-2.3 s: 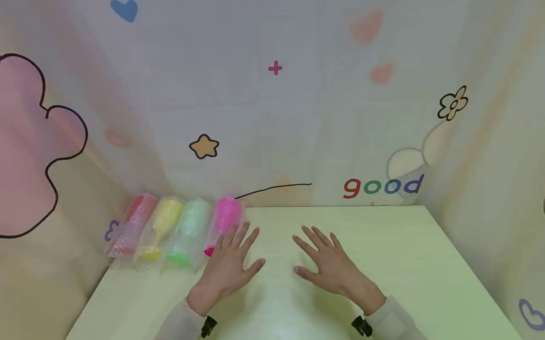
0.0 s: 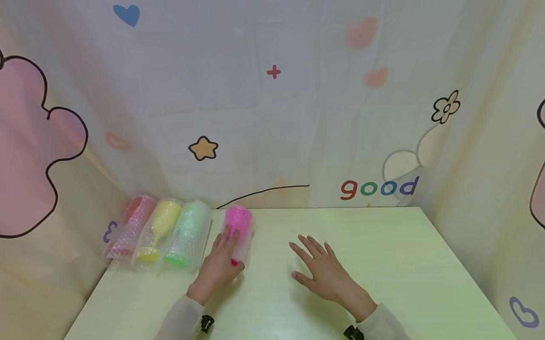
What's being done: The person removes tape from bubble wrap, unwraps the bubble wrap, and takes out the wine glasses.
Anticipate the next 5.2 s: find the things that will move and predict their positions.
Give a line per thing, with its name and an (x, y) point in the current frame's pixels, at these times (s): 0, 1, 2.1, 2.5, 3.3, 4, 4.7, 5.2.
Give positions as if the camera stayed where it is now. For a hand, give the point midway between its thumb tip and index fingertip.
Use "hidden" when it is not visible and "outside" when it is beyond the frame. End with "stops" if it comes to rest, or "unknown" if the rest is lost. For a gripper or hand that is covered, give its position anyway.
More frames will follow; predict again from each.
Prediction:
pink plastic wine glass: (237, 231) (261, 247) (287, 266) (287, 268) stops
clear bubble wrap sheet: (237, 236) (262, 252) (288, 271) (289, 272) stops
left hand: (245, 241) (265, 253) (286, 265) (286, 268) (289, 258) (293, 261) stops

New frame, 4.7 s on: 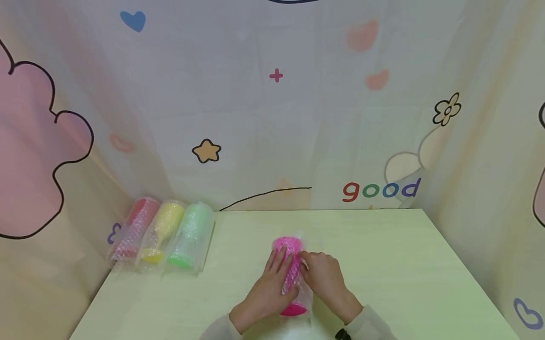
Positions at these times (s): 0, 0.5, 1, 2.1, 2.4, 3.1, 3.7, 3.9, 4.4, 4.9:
clear bubble wrap sheet: (293, 276) (294, 276) (296, 276) (300, 278) (305, 280) stops
left hand: (296, 263) (295, 264) (293, 263) (303, 261) (304, 264) stops
right hand: (301, 254) (304, 255) (313, 254) (323, 254) (329, 255) (318, 242) (308, 239) (309, 239) (313, 240) (318, 240)

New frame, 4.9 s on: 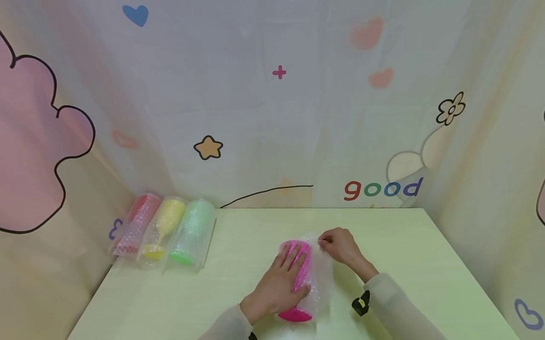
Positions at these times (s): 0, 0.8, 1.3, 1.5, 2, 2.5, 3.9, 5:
clear bubble wrap sheet: (307, 280) (309, 282) (312, 283) (314, 284) stops

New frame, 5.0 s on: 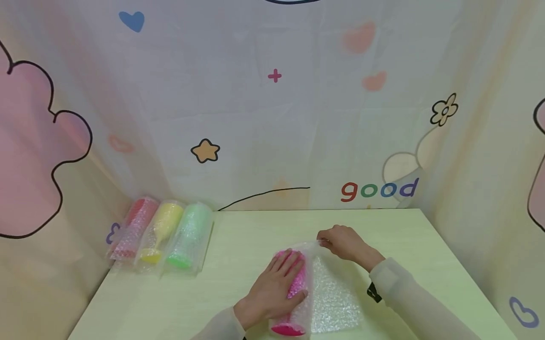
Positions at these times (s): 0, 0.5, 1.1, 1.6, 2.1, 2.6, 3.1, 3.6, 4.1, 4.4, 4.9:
pink plastic wine glass: (291, 285) (288, 285) (289, 285) (290, 285) (302, 286) (301, 287) (300, 287) (296, 286) (290, 286) stops
clear bubble wrap sheet: (313, 288) (312, 287) (311, 286) (312, 286) (322, 286) (327, 286) (325, 286) (321, 285) stops
left hand: (305, 267) (296, 266) (297, 266) (298, 266) (309, 265) (331, 263) (323, 266) (308, 262) (291, 262) (298, 259) (321, 270)
right hand: (320, 239) (324, 238) (315, 266) (315, 275) (327, 277) stops

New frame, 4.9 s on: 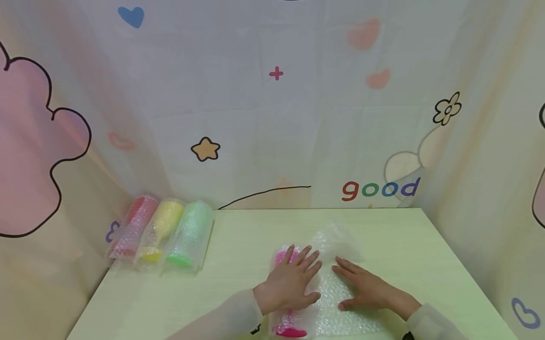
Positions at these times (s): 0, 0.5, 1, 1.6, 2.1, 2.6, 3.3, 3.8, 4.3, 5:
clear bubble wrap sheet: (319, 285) (318, 285) (314, 286) (312, 286) (311, 285) (310, 285) stops
left hand: (321, 270) (308, 262) (294, 251) (281, 244) (268, 241) (257, 245) (245, 252) (246, 253) (274, 270) (268, 277)

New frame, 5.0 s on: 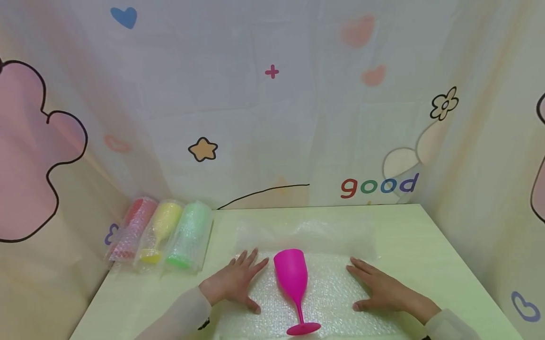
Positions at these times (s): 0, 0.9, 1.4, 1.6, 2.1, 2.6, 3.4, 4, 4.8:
pink plastic wine glass: (294, 285) (294, 285) (294, 285) (294, 285) (294, 285) (294, 285) (299, 288) (299, 289) (289, 271)
left hand: (268, 276) (264, 274) (263, 270) (264, 272) (271, 271) (290, 285) (310, 307) (314, 310) (302, 292)

